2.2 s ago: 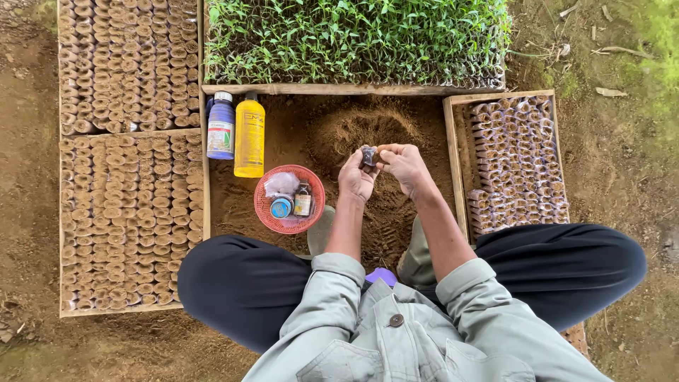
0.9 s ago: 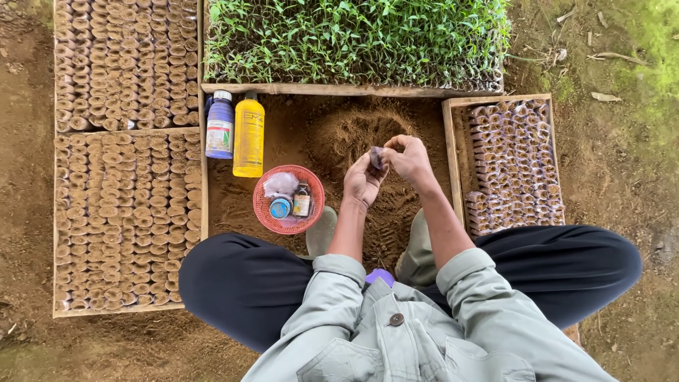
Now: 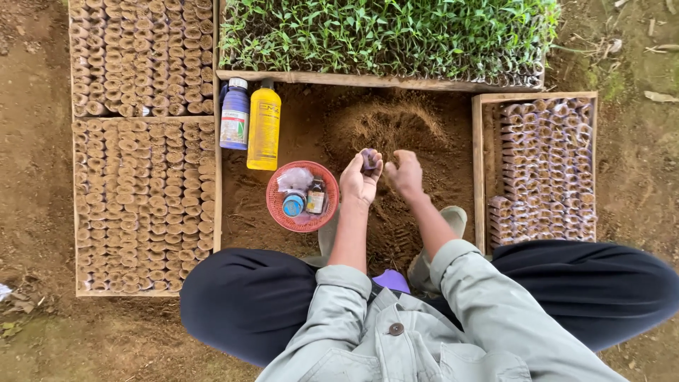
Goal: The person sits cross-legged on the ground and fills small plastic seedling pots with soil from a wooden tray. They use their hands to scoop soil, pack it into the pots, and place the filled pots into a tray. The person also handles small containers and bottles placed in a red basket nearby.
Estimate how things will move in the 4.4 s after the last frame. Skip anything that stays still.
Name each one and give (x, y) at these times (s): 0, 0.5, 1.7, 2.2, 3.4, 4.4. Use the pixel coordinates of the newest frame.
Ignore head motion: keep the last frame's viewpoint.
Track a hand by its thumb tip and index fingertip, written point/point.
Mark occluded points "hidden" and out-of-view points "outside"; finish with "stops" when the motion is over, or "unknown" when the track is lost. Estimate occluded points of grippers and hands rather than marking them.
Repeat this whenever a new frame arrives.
right hand: (390, 164)/(394, 153) (382, 185)/(377, 178) (389, 151)/(384, 148) (389, 151)/(384, 149) (386, 187)/(383, 183) (393, 153)/(386, 150)

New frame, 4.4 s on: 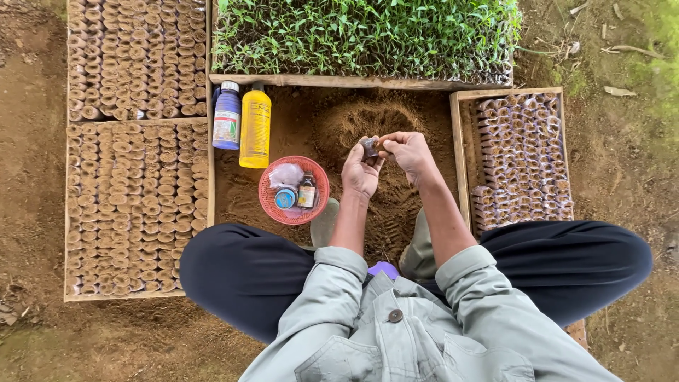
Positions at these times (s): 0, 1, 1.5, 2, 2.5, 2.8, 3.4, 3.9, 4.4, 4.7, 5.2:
small plastic seedling pot: (369, 149) (371, 152) (373, 157) (372, 154) (363, 147) (370, 146) (367, 150) (379, 151) (385, 152) (388, 153) (392, 154)
left hand: (357, 143)/(362, 136) (358, 146)/(366, 143) (362, 148)/(371, 148) (362, 145)/(369, 141) (352, 143)/(361, 143) (359, 140)/(366, 137) (353, 141)/(365, 139) (366, 141)/(377, 140) (375, 142)/(383, 142) (376, 144)/(385, 144) (383, 146)/(391, 150)
right hand: (387, 142)/(381, 139) (380, 146)/(376, 140) (377, 148)/(374, 145) (376, 154)/(373, 147) (380, 177)/(387, 164) (370, 193)/(374, 176) (392, 174)/(394, 169) (412, 148)/(410, 144) (404, 153)/(396, 145) (403, 152)/(396, 140) (398, 144)/(398, 141)

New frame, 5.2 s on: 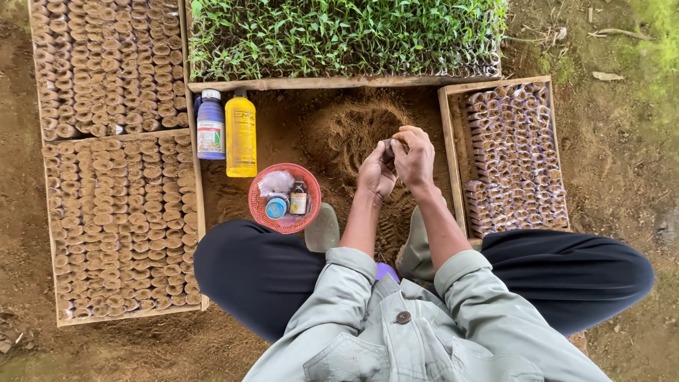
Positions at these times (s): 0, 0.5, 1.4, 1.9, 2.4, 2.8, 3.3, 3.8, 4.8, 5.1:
small plastic seedling pot: (388, 151) (395, 153) (408, 158) (467, 158) (463, 165) (460, 169) (454, 175) stops
left hand: (378, 143)/(387, 147) (385, 141)/(394, 141) (399, 146)/(404, 142) (405, 158)/(405, 155) (396, 158)/(396, 158) (373, 164)/(371, 163) (337, 162)/(340, 169) (302, 181)/(298, 180) (289, 190)/(286, 189) (282, 174)/(291, 175)
right hand: (393, 141)/(393, 137) (398, 142)/(398, 137) (410, 150)/(407, 143) (464, 161)/(465, 155) (462, 166)/(462, 163) (445, 160)/(446, 157) (366, 162)/(362, 159) (312, 160)/(315, 162) (277, 161)/(276, 164) (303, 154)/(304, 159)

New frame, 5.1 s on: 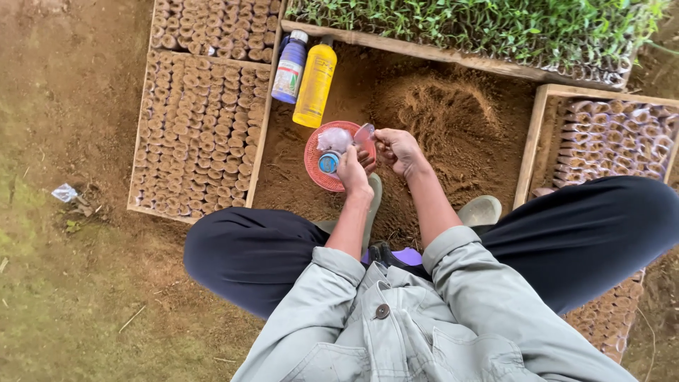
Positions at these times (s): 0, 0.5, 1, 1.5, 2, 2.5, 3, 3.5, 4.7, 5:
small plastic seedling pot: (364, 135) (385, 138) (412, 143) (428, 154) (427, 162) (424, 155) (426, 160) (409, 155) (408, 145) (409, 145)
left hand: (349, 146)/(358, 148) (371, 133)/(376, 135) (398, 133)/(399, 137) (419, 134)/(422, 150) (423, 145)/(418, 155) (415, 138)/(412, 148) (423, 142)/(423, 150) (403, 138)/(407, 144) (393, 129)/(405, 134) (395, 130)/(407, 135)
right hand: (376, 131)/(375, 136) (400, 141)/(400, 143) (424, 143)/(421, 147) (439, 145)/(436, 152) (445, 138)/(435, 156) (428, 159)/(435, 155) (430, 151)/(437, 147) (449, 141)/(454, 138) (447, 147)/(446, 145) (439, 142)/(436, 135)

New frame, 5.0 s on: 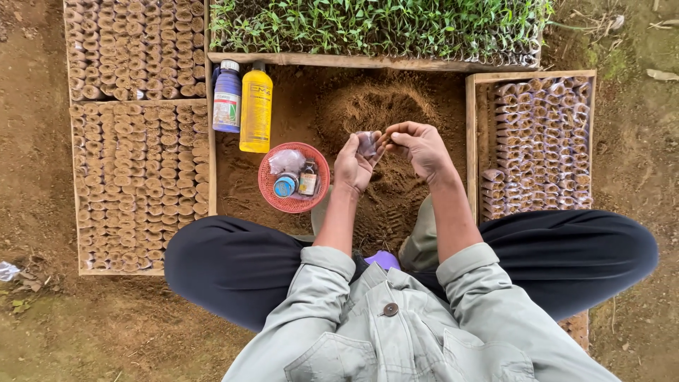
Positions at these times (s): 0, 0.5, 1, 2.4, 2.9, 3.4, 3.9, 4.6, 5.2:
small plastic seedling pot: (366, 143) (369, 147) (372, 149) (372, 148) (365, 146) (369, 146) (373, 142) (378, 150) (383, 150)
left hand: (350, 132)/(362, 135) (353, 135)/(364, 136) (355, 137)/(368, 136) (361, 142)/(368, 146) (352, 140)/(368, 138) (357, 140)/(372, 135) (361, 135)/(376, 130) (365, 142)/(379, 142) (369, 144)/(382, 143)
right hand: (392, 134)/(389, 129) (385, 143)/(376, 135) (383, 147)/(371, 140) (371, 149)/(371, 145) (385, 142)/(391, 123) (372, 162)/(378, 159) (409, 137)/(408, 136) (390, 151)/(384, 145) (392, 153)/(383, 148)

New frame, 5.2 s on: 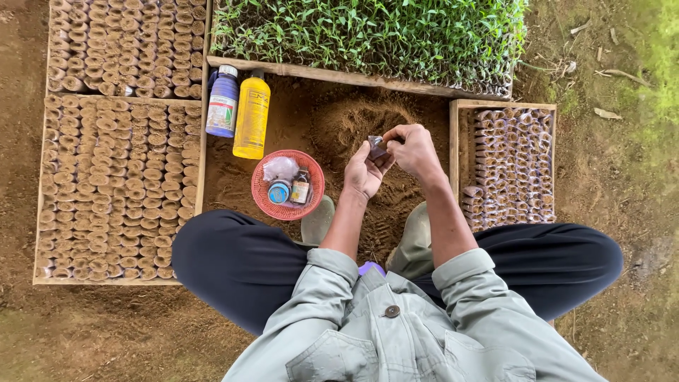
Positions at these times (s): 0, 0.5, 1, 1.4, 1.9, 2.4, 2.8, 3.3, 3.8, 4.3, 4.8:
left hand: (364, 141)/(376, 140) (365, 142)/(378, 142) (366, 148)/(379, 147) (364, 148)/(376, 147) (362, 131)/(378, 126) (361, 131)/(377, 126) (366, 131)/(380, 125) (368, 133)/(380, 128) (371, 134)/(383, 130) (370, 135)/(381, 131) (366, 137)/(373, 139)
right hand: (391, 146)/(383, 141) (390, 142)/(384, 134) (383, 149)/(384, 144) (386, 149)/(386, 143) (374, 164)/(382, 146) (379, 163)/(378, 164) (415, 138)/(414, 135) (400, 133)/(393, 125) (398, 139)/(389, 132) (396, 137)/(386, 128) (384, 152)/(383, 147)

